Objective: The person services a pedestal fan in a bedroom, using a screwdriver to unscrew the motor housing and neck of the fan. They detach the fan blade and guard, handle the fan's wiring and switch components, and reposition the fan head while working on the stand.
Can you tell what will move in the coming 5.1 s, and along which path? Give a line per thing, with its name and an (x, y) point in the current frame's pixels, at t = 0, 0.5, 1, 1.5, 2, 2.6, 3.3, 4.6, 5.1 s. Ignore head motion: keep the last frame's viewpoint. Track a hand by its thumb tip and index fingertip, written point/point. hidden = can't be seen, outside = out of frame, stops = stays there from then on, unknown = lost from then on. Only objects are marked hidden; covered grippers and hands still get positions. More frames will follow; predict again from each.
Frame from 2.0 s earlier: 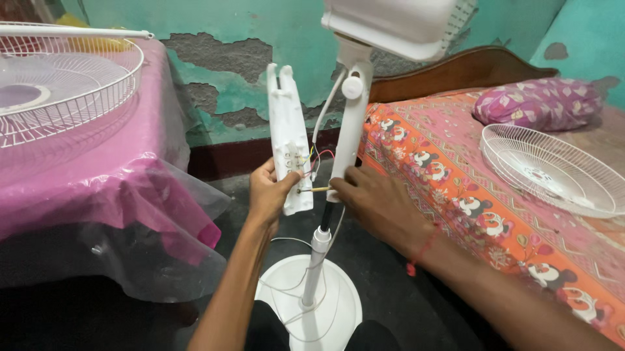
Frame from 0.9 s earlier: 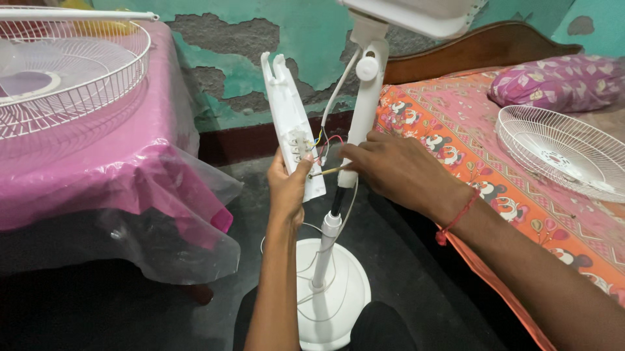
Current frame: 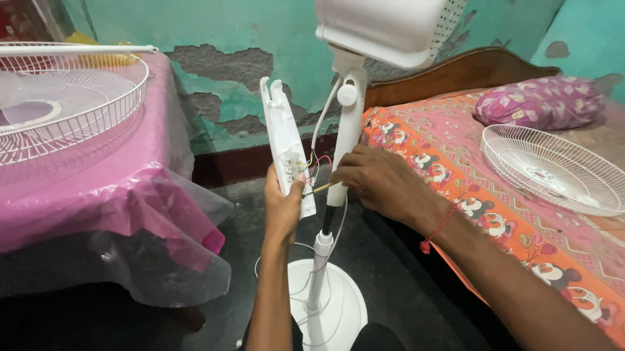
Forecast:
yellow-shaft screwdriver: (331, 185) (335, 182) (341, 184) (347, 181) (342, 182) (346, 181) (321, 189) (623, 246) hidden
white plastic switch cover panel: (286, 146) (288, 144) (292, 142) (306, 150) (297, 153) (296, 158) (294, 160) (302, 157) (303, 168)
push-button switch assembly with wires: (292, 167) (294, 165) (298, 159) (312, 162) (302, 165) (302, 167) (301, 170) (309, 168) (309, 177)
left hand: (302, 178)/(295, 161) (308, 174)/(297, 155) (311, 168)/(301, 152) (322, 170)/(314, 154) (314, 172)/(306, 159) (310, 172)/(307, 164) (312, 178)/(305, 170) (318, 176)/(311, 167) (318, 186)/(311, 173)
right hand: (351, 189)/(334, 180) (354, 181)/(345, 175) (375, 191)/(351, 179) (363, 185)/(355, 177) (368, 188)/(351, 178) (372, 186)/(354, 177) (320, 195)/(323, 191) (607, 243)/(603, 253) (584, 242)/(586, 236)

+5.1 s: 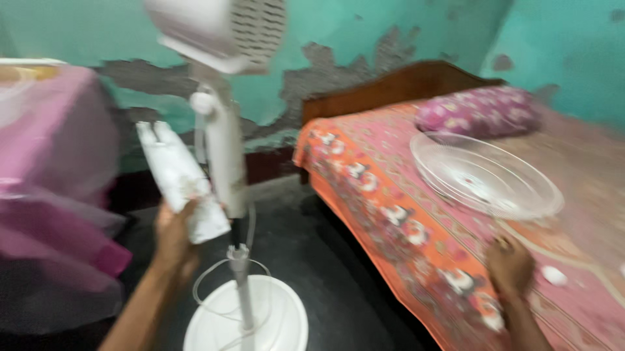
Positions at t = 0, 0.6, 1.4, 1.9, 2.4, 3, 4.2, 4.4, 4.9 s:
yellow-shaft screwdriver: hidden hidden (558, 278) hidden hidden (316, 244) (176, 204) (112, 172) (75, 161)
white plastic switch cover panel: (181, 180) (145, 157) (158, 172) (165, 170) (162, 166) (145, 158) (99, 154) (23, 124) outside
push-button switch assembly with wires: (188, 190) (145, 182) (162, 199) (167, 191) (152, 182) (143, 180) (91, 172) stops
left hand: (197, 199)/(195, 185) (166, 178)/(164, 170) (175, 184)/(179, 179) (176, 187)/(184, 179) (175, 190)/(186, 184) (153, 186)/(171, 180) (110, 174)/(124, 168) (61, 147)/(76, 138) outside/(37, 151)
right hand: (495, 243)/(498, 237) (489, 243)/(494, 243) (550, 274)/(554, 265) (533, 264)/(544, 258) (477, 256)/(484, 255) (304, 233)/(303, 230) (156, 206)/(165, 212) (104, 184)/(113, 202) outside

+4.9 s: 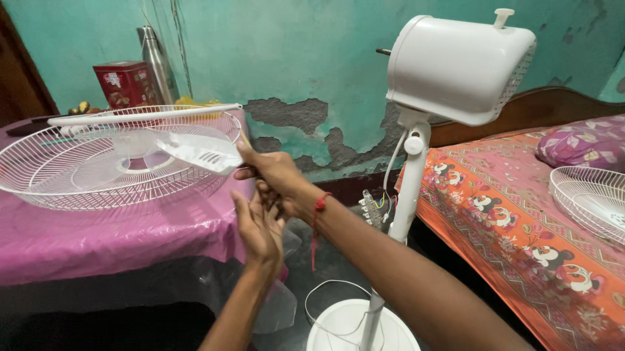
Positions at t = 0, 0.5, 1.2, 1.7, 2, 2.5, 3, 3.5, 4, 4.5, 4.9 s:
yellow-shaft screwdriver: (311, 191) (286, 181) (422, 227) (411, 215) (402, 210) (393, 208) (391, 207) (392, 205) (408, 208) (399, 213) (397, 213)
left hand: (230, 195)/(270, 180) (282, 211)/(303, 210) (363, 212)/(365, 207) (364, 206)/(369, 200) (358, 198)/(366, 194) (351, 199)/(362, 194) (354, 198)/(363, 191) (362, 204)/(363, 189) stops
right hand: (243, 149)/(245, 178) (292, 185)/(284, 188) (436, 231)/(425, 230) (424, 218)/(417, 215) (411, 217)/(407, 210) (401, 215)/(397, 209) (401, 214)/(395, 205) (403, 210)/(397, 203) (418, 215)/(414, 207) (409, 218)/(405, 212) (407, 218)/(403, 213)

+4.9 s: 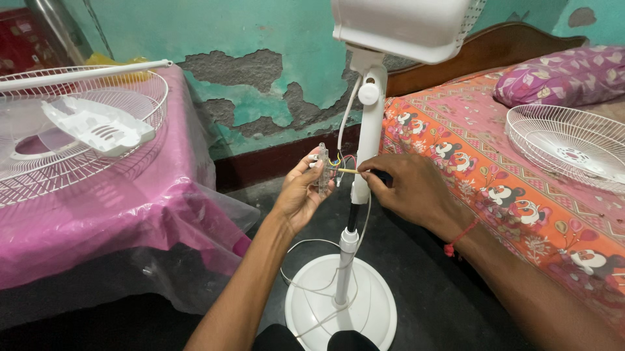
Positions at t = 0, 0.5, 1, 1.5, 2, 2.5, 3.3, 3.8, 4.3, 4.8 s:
yellow-shaft screwdriver: (355, 172) (352, 172) (358, 179) (354, 179) (351, 178) (352, 183) (346, 184) (346, 187) (350, 186) (357, 177)
right hand: (366, 176)/(362, 171) (369, 182)/(361, 172) (373, 187)/(365, 178) (367, 187)/(356, 178) (363, 186)/(354, 177) (365, 189)/(357, 181) (360, 193)/(349, 183) (362, 197)/(352, 189) (364, 195)/(354, 185) (371, 190)/(364, 180)

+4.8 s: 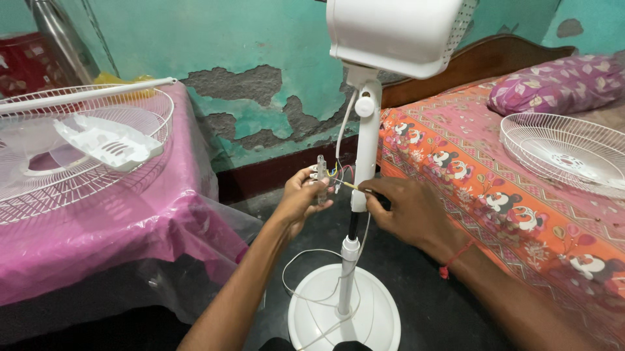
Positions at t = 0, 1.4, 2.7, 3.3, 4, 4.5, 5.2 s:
yellow-shaft screwdriver: (355, 187) (358, 173) (363, 170) stops
left hand: (327, 180)/(324, 170) (325, 180)/(315, 158) (320, 184)/(299, 156) (325, 186)/(292, 149) (325, 187)/(296, 155) (329, 189)/(304, 153) (323, 195)/(306, 167)
right hand: (369, 199)/(362, 189) (370, 185)/(365, 172) (374, 184)/(367, 171) (375, 184)/(367, 170) (368, 180)/(360, 168) stops

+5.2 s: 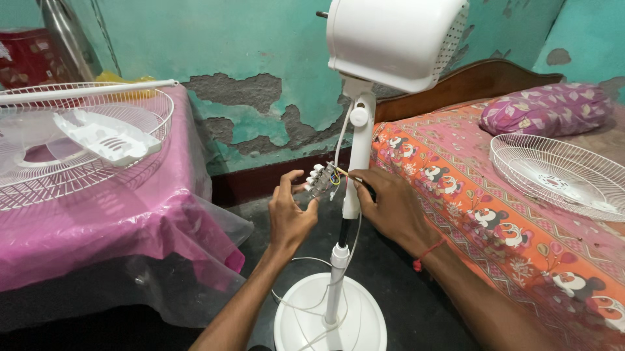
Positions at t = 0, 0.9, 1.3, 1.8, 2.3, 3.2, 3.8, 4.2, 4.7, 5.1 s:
yellow-shaft screwdriver: (350, 175) (348, 176) (351, 176) (352, 177) (353, 179) (412, 174) (407, 155) (410, 143) (420, 147) (415, 135)
left hand: (314, 201)/(299, 173) (317, 202)/(311, 181) (318, 201)/(311, 174) (322, 200)/(318, 174) (323, 200)/(313, 169) (325, 203)/(308, 172) (370, 147)/(348, 138) (372, 145)/(351, 144) (385, 139)/(353, 124) (373, 132)/(358, 124)
right hand: (358, 185)/(353, 174) (358, 186)/(352, 176) (359, 185)/(354, 175) (362, 187)/(356, 176) (363, 188)/(358, 176) (423, 186)/(421, 169) (414, 164)/(408, 153) (413, 152)/(411, 141) (427, 154)/(423, 145) (424, 141)/(419, 133)

